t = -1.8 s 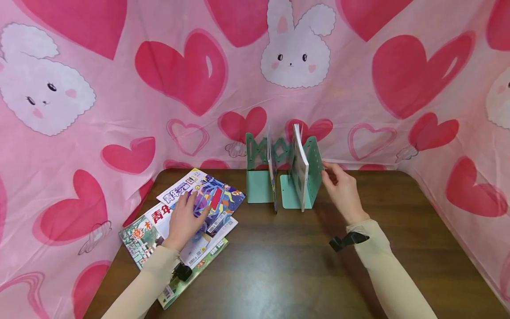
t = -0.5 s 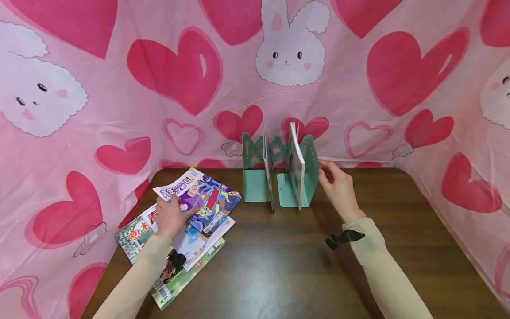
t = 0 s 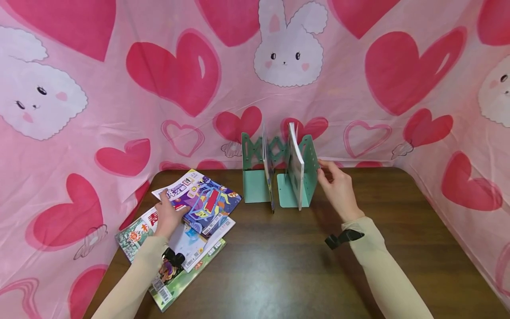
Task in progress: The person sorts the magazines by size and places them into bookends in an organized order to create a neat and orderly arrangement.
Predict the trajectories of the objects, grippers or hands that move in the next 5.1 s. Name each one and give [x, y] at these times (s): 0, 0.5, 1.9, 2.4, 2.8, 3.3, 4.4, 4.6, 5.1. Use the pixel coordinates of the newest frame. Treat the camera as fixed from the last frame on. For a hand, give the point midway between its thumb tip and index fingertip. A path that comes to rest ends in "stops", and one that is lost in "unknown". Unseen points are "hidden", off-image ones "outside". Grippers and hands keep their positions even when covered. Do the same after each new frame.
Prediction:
purple-blue illustrated magazine: [198, 201] [198, 199] [196, 200] [194, 195] [194, 193] [197, 190] [207, 187] [208, 188] [213, 193]
left hand: [173, 199] [171, 200] [179, 194] [173, 188] [175, 186] [181, 182] [193, 184] [195, 185] [202, 191]

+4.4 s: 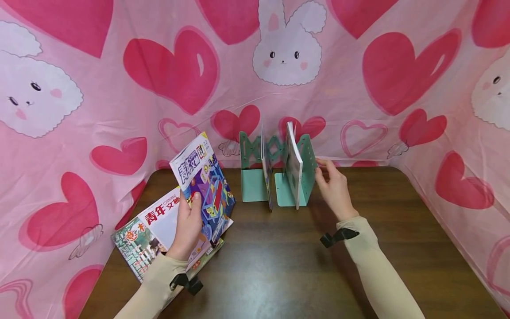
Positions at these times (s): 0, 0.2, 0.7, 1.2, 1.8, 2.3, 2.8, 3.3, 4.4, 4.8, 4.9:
purple-blue illustrated magazine: [205, 186] [206, 187] [212, 192] [224, 197] [237, 202] [254, 201] [268, 191] [275, 169] [281, 152] stops
left hand: [192, 182] [193, 183] [201, 190] [214, 199] [230, 209] [248, 211] [263, 204] [274, 188] [281, 164] stops

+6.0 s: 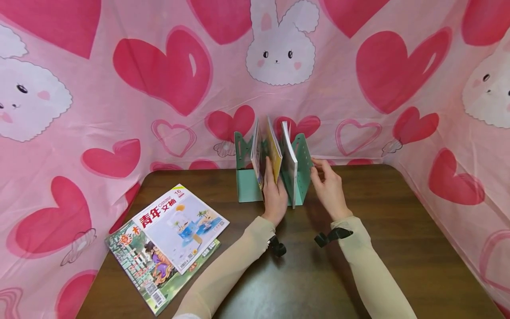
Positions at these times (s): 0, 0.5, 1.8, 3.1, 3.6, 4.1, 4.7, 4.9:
purple-blue illustrated magazine: [274, 158] [272, 159] [262, 166] stops
left hand: [275, 166] [274, 169] [263, 188] [190, 211] [163, 226] [158, 229] [150, 225] [148, 224]

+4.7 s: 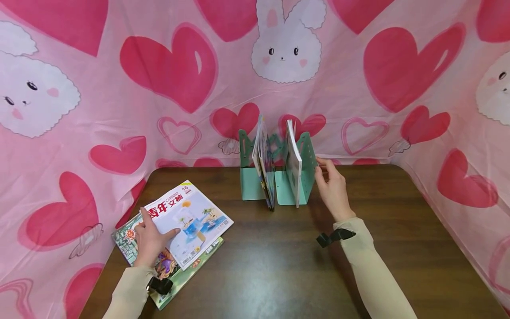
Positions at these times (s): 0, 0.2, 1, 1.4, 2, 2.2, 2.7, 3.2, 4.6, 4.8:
white magazine with red title: [186, 223] [185, 222] [190, 219] [189, 209] [192, 194] [196, 190] [205, 192] [212, 191] [242, 202] [250, 195]
left hand: [155, 221] [153, 221] [162, 218] [165, 208] [174, 199] [179, 198] [192, 200] [200, 205] [227, 227] [237, 222]

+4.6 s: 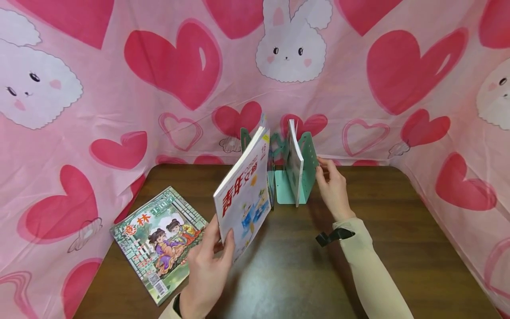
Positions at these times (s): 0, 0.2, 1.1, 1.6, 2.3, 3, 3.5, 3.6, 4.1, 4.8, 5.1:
white magazine with red title: [245, 199] [254, 193] [271, 174] [277, 164] [276, 157] [280, 152] [280, 153] [281, 153] [282, 157] [270, 161] [269, 164]
left hand: [230, 224] [239, 219] [260, 196] [267, 186] [272, 177] [278, 169] [280, 166] [280, 167] [283, 176] [277, 182] [272, 188]

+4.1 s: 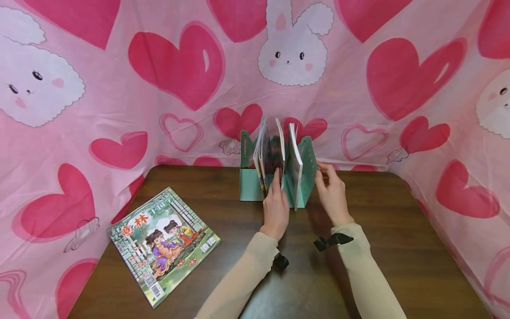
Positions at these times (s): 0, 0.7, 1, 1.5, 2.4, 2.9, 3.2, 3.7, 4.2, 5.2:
white magazine with red title: [281, 160] [270, 164] stops
left hand: [283, 179] [276, 184] [272, 190] [271, 188] [248, 198] [222, 202] [206, 203] [169, 213] [141, 227] [134, 236]

